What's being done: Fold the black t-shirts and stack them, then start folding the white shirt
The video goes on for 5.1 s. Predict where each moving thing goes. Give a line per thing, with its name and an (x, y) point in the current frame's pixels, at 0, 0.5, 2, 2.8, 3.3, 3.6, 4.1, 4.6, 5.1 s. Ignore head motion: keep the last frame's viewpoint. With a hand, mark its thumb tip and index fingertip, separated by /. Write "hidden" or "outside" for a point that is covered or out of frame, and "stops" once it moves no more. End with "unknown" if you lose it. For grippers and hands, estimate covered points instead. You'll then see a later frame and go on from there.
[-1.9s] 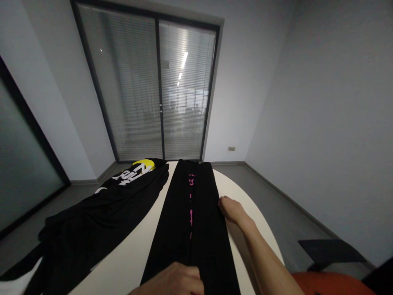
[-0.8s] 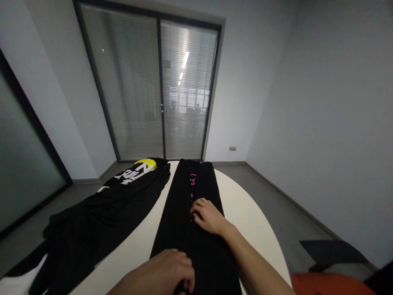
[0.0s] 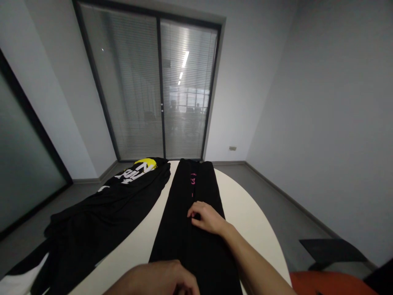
left hand: outside outside outside outside outside outside outside (166, 243)/(168, 240) (161, 228)/(162, 222)
right hand: (194, 221)/(188, 219) (194, 225)/(187, 218) (202, 209)/(197, 209) (198, 210)/(194, 197) (194, 207)/(194, 202) (189, 211)/(193, 212) (191, 214)/(191, 201) (204, 207)/(202, 207) (218, 204)/(217, 196)

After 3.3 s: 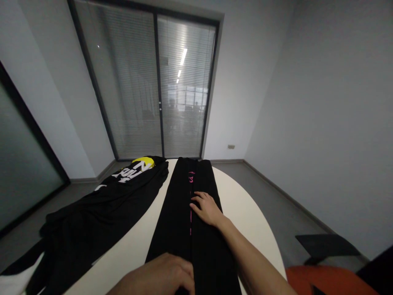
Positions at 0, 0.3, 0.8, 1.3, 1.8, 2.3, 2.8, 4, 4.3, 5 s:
left hand: outside outside outside (163, 241)/(165, 238) (158, 226)/(160, 220) (163, 222)/(157, 225) (161, 238)/(159, 228) (168, 248)/(170, 242) (168, 246)/(170, 239) (172, 240)/(167, 244)
right hand: (192, 205)/(191, 200) (187, 209)/(191, 210) (189, 212)/(188, 199) (201, 205)/(200, 204) (216, 201)/(214, 194) (214, 203)/(215, 195) (215, 214)/(219, 200) (210, 247)/(209, 237) (199, 281)/(188, 272) outside/(194, 290)

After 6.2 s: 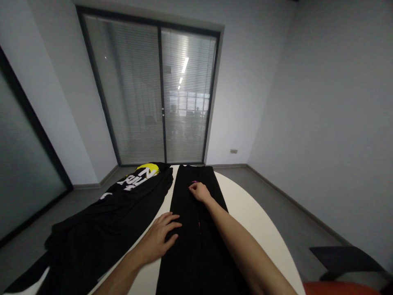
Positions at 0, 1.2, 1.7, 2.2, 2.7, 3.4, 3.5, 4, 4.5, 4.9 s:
black t-shirt with pink print: (196, 225) (200, 231) (204, 240) (205, 238) (204, 235) (203, 234) (203, 235) (201, 227) (202, 221) (201, 219)
left hand: (174, 236)/(182, 227) (181, 267)/(196, 240) (189, 281)/(203, 251) outside outside (187, 249)/(188, 250) (189, 251)/(188, 252) (184, 233)/(188, 226) (183, 221)/(185, 219) (180, 223)/(180, 218)
right hand: (192, 188)/(190, 189) (208, 219)/(202, 208) (216, 252)/(208, 234) (229, 226)/(224, 229) (230, 232)/(228, 233) outside outside (205, 220)/(203, 222) (229, 225)/(215, 199) (225, 223)/(226, 214)

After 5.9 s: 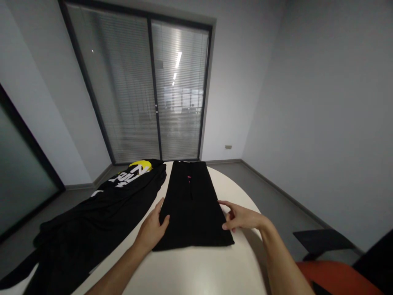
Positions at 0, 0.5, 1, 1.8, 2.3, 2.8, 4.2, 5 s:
black t-shirt with pink print: (192, 208) (191, 207) (192, 208) (190, 211) (186, 225) (186, 228) stops
left hand: (167, 214)/(163, 198) (167, 219)/(167, 204) (162, 223)/(160, 207) (162, 218)/(162, 211) (160, 239)/(157, 235) (161, 240)/(169, 227) (167, 228)/(171, 224) (165, 223)/(169, 219)
right hand: (223, 228)/(216, 203) (225, 231)/(213, 201) (216, 213)/(215, 207) (187, 258)/(182, 254) (184, 253)/(183, 248) (205, 247)/(204, 235) (209, 239)/(209, 235) (200, 227)/(200, 215)

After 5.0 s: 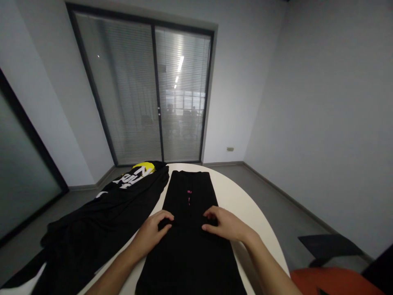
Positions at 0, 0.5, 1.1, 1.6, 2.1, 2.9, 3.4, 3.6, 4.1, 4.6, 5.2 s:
black t-shirt with pink print: (190, 231) (190, 232) (191, 225) (191, 215) (192, 221) (193, 228) (191, 243) (192, 244) (192, 238) (191, 229) (190, 221)
left hand: (169, 225)/(173, 221) (165, 225)/(167, 211) (171, 194)/(171, 186) (168, 199)/(164, 192) (167, 213)/(166, 206) (165, 236)/(157, 219) (150, 280)/(159, 256) (162, 217)/(160, 214) (172, 212)/(170, 210) (170, 186)/(166, 181) (168, 184)/(170, 175)
right hand: (204, 229)/(204, 217) (213, 229)/(217, 221) (217, 199)/(210, 196) (213, 196)/(217, 188) (213, 207)/(218, 197) (218, 230)/(216, 205) (228, 258)/(216, 246) (218, 216)/(218, 217) (213, 215)/(213, 208) (208, 182)/(212, 174) (211, 182)/(208, 176)

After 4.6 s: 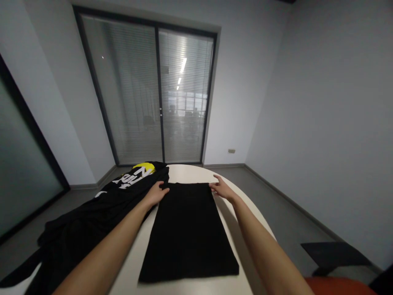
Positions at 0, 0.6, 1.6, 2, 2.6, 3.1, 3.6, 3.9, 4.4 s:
black t-shirt with pink print: (189, 232) (189, 224) (190, 224) (189, 224) (189, 213) stops
left hand: (169, 188)/(166, 182) (167, 185)/(170, 176) (166, 204)/(164, 193) (160, 225)/(159, 213) (160, 231)/(161, 215) (156, 234)/(164, 217) (159, 229)/(165, 215) (161, 237)/(170, 212) (158, 238)/(163, 224)
right hand: (209, 184)/(212, 176) (211, 184)/(208, 178) (210, 196)/(211, 186) (212, 209)/(219, 215) (216, 221)/(216, 210) (226, 250)/(217, 231) (223, 236)/(218, 222) (221, 235)/(218, 223) (220, 233)/(215, 229)

